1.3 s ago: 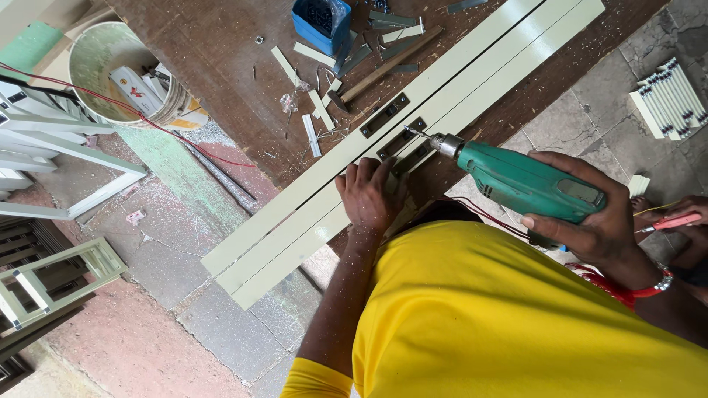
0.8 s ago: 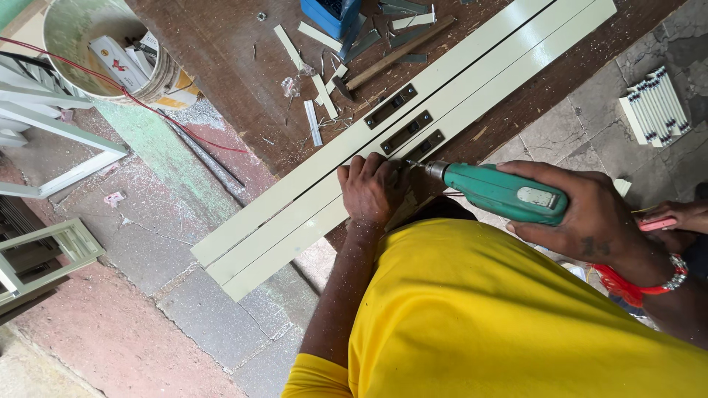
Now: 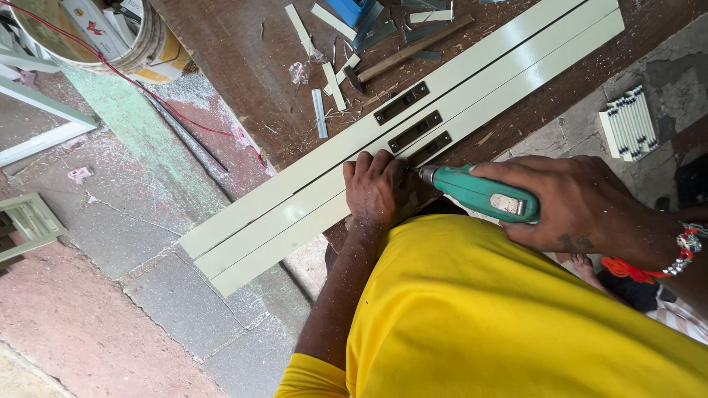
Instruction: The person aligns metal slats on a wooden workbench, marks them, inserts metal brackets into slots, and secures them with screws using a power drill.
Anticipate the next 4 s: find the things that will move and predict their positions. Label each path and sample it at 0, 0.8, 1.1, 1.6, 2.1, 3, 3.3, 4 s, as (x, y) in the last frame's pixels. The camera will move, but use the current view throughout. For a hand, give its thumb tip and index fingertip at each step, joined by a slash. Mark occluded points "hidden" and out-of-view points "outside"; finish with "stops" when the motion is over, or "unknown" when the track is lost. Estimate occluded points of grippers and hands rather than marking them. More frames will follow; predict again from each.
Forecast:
green power drill: (482, 193) (462, 187) (463, 187) (539, 193) (531, 220) (526, 223) (528, 223) (580, 191)
small screw: hidden hidden hidden hidden (397, 156) (394, 161) (400, 162) (475, 118)
left hand: (408, 173)/(399, 163) (412, 176)/(403, 163) (411, 175)/(398, 166) (374, 156)/(373, 136) (373, 154)/(374, 135) (380, 154)/(383, 127) (386, 154)/(386, 123) (433, 153)/(431, 140)
right hand: (506, 233)/(478, 167) (488, 224)/(446, 157) (489, 227)/(457, 159) (547, 237)/(554, 169) (540, 266)/(541, 198) (536, 268)/(538, 199) (538, 268)/(541, 199) (575, 226)/(599, 167)

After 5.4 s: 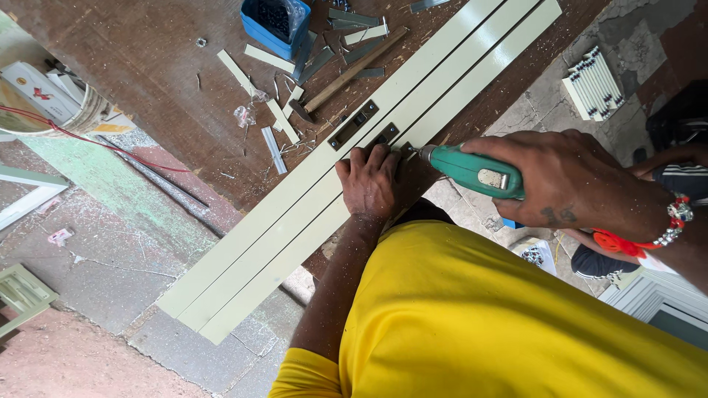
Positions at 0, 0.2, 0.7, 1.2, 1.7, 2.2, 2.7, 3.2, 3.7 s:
green power drill: (473, 172) (467, 172) (465, 158) (460, 154) (520, 102) outside outside outside outside
cream metal slat with bracket: (396, 163) (395, 162) (395, 159) (390, 162) (390, 151) (388, 170) (397, 178) (372, 181) (371, 186)
cream metal slat with bracket: (376, 144) (376, 144) (376, 144) (376, 144) (376, 144) (381, 147) (399, 152) (399, 152) (406, 173)
left hand: (388, 173)/(394, 151) (389, 174)/(395, 152) (388, 171)/(395, 151) (383, 172)/(391, 150) (360, 152)/(357, 106) (392, 178)/(350, 129) (440, 159)/(425, 149) (439, 130)/(427, 111) (450, 128)/(425, 105)
right hand: (491, 209)/(467, 137) (499, 208)/(462, 143) (498, 196)/(459, 134) (483, 189)/(447, 125) (546, 148)/(521, 80) outside outside (506, 10)/(509, 11) (496, 11)/(506, 12)

